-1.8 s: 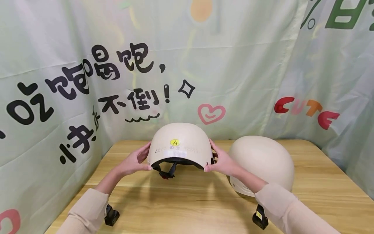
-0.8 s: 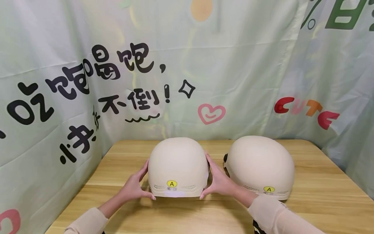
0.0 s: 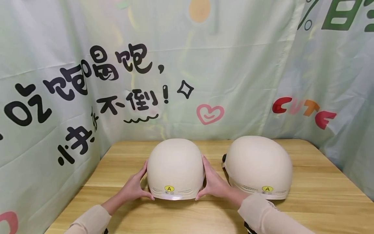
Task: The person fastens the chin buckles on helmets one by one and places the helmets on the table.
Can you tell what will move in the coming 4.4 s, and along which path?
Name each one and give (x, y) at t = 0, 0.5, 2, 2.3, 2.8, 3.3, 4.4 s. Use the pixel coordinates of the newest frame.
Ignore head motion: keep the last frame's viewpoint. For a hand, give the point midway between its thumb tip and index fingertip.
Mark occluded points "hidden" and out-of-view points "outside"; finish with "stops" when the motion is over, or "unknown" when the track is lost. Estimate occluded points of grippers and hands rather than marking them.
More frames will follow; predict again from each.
left hand: (154, 179) (153, 179) (150, 172) (151, 157) (165, 144) (191, 140) (230, 163)

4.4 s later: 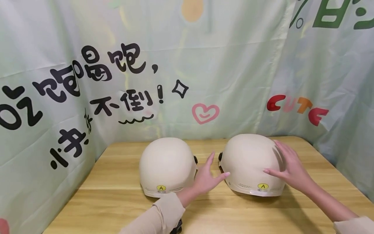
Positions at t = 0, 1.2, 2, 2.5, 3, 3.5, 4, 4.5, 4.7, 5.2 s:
cream helmet with yellow sticker: (253, 165) (255, 165) (253, 161) (249, 149) (248, 141) (248, 143) (247, 143) (248, 141) (248, 141) (246, 146)
left hand: (225, 162) (234, 176) (231, 171) (228, 158) (227, 145) (228, 145) (221, 146) (222, 140) stops
right hand: (273, 156) (284, 178) (285, 175) (281, 158) (281, 147) (282, 140) (282, 141) (282, 147) (282, 144) (281, 141)

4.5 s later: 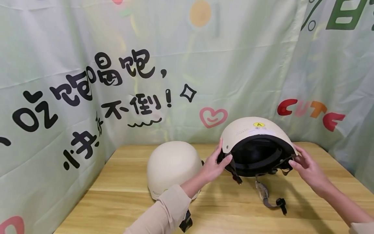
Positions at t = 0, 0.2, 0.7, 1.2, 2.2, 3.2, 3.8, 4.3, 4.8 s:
cream helmet with yellow sticker: (258, 147) (258, 147) (256, 152) (256, 160) (252, 163) (252, 162) (254, 165) (256, 169) (256, 169)
left hand: (230, 145) (229, 144) (227, 145) (227, 147) (228, 152) (220, 146) (236, 156) (244, 171) (244, 171)
right hand: (294, 154) (294, 151) (293, 147) (294, 151) (282, 154) (284, 156) (281, 149) (280, 147) (279, 146)

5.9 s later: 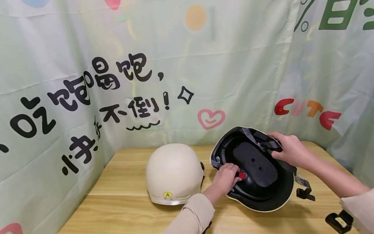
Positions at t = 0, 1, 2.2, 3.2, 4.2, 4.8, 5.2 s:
left hand: (243, 177) (244, 166) (236, 152) (233, 157) stops
right hand: (273, 145) (283, 148) (282, 158) (290, 164) (298, 208) (296, 214) (301, 213)

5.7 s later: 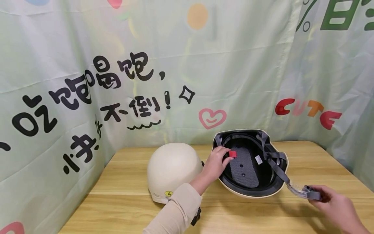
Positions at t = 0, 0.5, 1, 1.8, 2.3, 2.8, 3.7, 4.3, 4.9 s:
right hand: (314, 195) (321, 169) (305, 153) (267, 159) (257, 158) (249, 158) (246, 157) (249, 157) (249, 160)

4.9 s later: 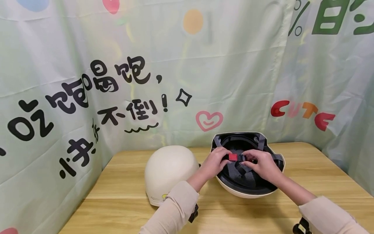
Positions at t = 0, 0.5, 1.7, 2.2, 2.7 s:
left hand: (236, 159) (237, 160) (217, 136) (216, 141) (216, 142)
right hand: (246, 161) (243, 162) (282, 133) (273, 147) (276, 141)

